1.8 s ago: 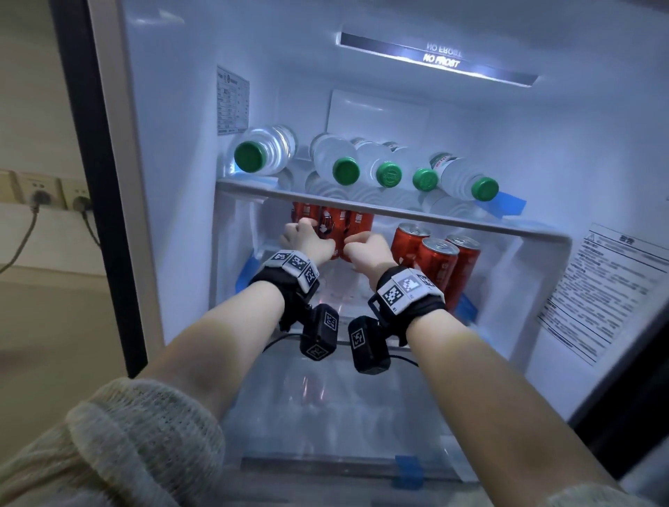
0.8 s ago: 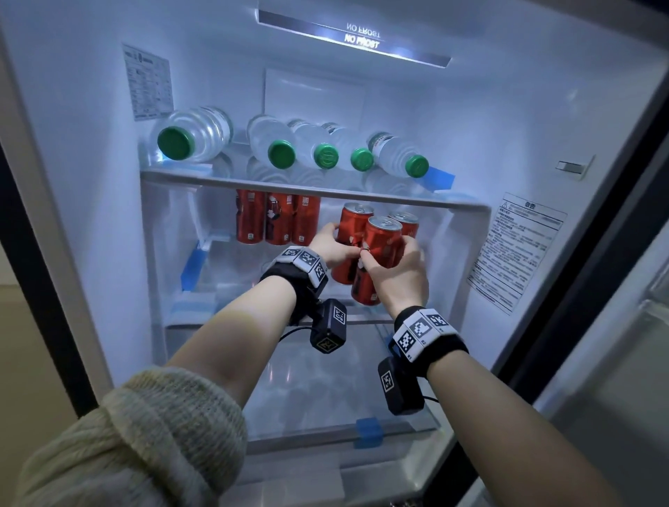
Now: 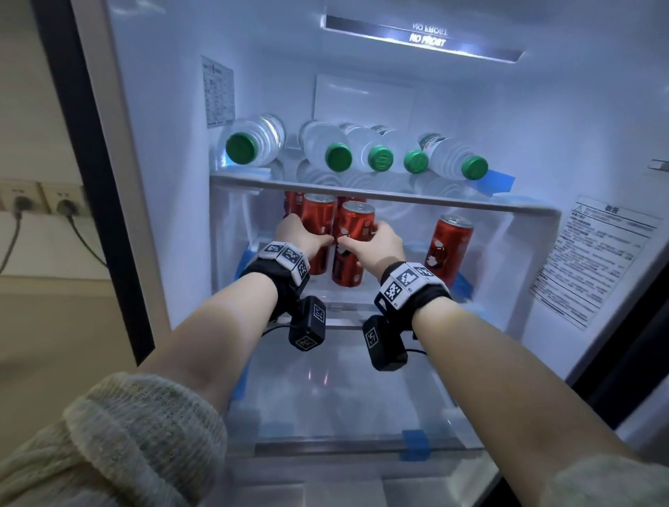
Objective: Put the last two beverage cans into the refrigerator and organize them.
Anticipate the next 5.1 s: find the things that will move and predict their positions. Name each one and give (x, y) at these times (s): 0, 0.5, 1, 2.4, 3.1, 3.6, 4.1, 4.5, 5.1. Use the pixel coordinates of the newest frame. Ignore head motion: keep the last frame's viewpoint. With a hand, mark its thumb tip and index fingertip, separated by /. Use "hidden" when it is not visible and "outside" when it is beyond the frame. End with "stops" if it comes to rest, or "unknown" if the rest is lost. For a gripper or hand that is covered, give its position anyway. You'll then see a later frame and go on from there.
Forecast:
red beverage can: (317, 231) (293, 222) (296, 223) (297, 217) (300, 219) (300, 219) (295, 224) stops
red beverage can: (352, 243) (328, 229) stops
red beverage can: (447, 251) (447, 251) (447, 251) (429, 251) (352, 231) (351, 231) (351, 230) (353, 225) (353, 225)
left hand: (338, 237)/(316, 234) (306, 224)/(284, 223) (315, 224)/(292, 217) (315, 241)/(277, 226) (312, 227)/(279, 204) (302, 232)/(278, 197) (311, 241)/(280, 223) (321, 257)/(300, 236) (347, 355)/(349, 330)
right hand: (334, 236)/(356, 231) (330, 222)/(337, 225) (326, 223)/(331, 230) (416, 246)/(444, 236) (350, 226)/(357, 238) (356, 238)/(353, 242) (358, 240)/(355, 230) (355, 248)/(348, 239) (376, 341)/(365, 319)

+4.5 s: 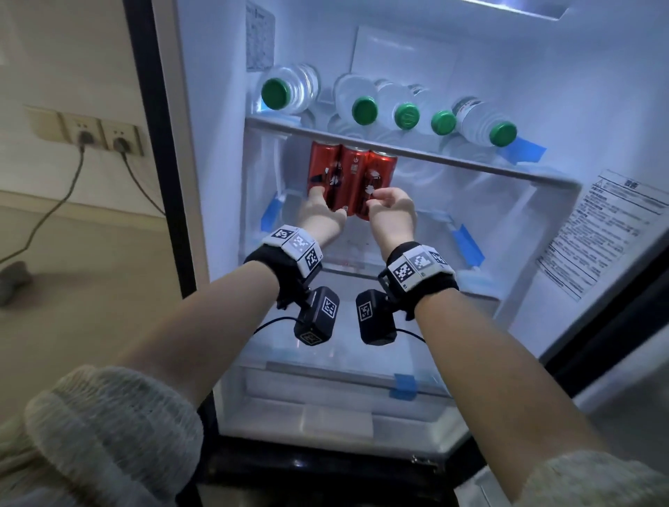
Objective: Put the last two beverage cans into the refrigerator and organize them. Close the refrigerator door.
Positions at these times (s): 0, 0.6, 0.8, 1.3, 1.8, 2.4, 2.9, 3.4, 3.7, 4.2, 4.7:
refrigerator door: (632, 402) (632, 402) (632, 402) (632, 402) (632, 402) (632, 402) (632, 402) outside outside (622, 419) (502, 346)
left hand: (340, 208)/(323, 187) (347, 286)/(351, 267) (351, 351)/(357, 329) outside/(442, 468) outside unknown
right hand: (372, 203)/(367, 194) (375, 280)/(368, 261) (371, 337)/(361, 311) outside/(476, 467) outside unknown

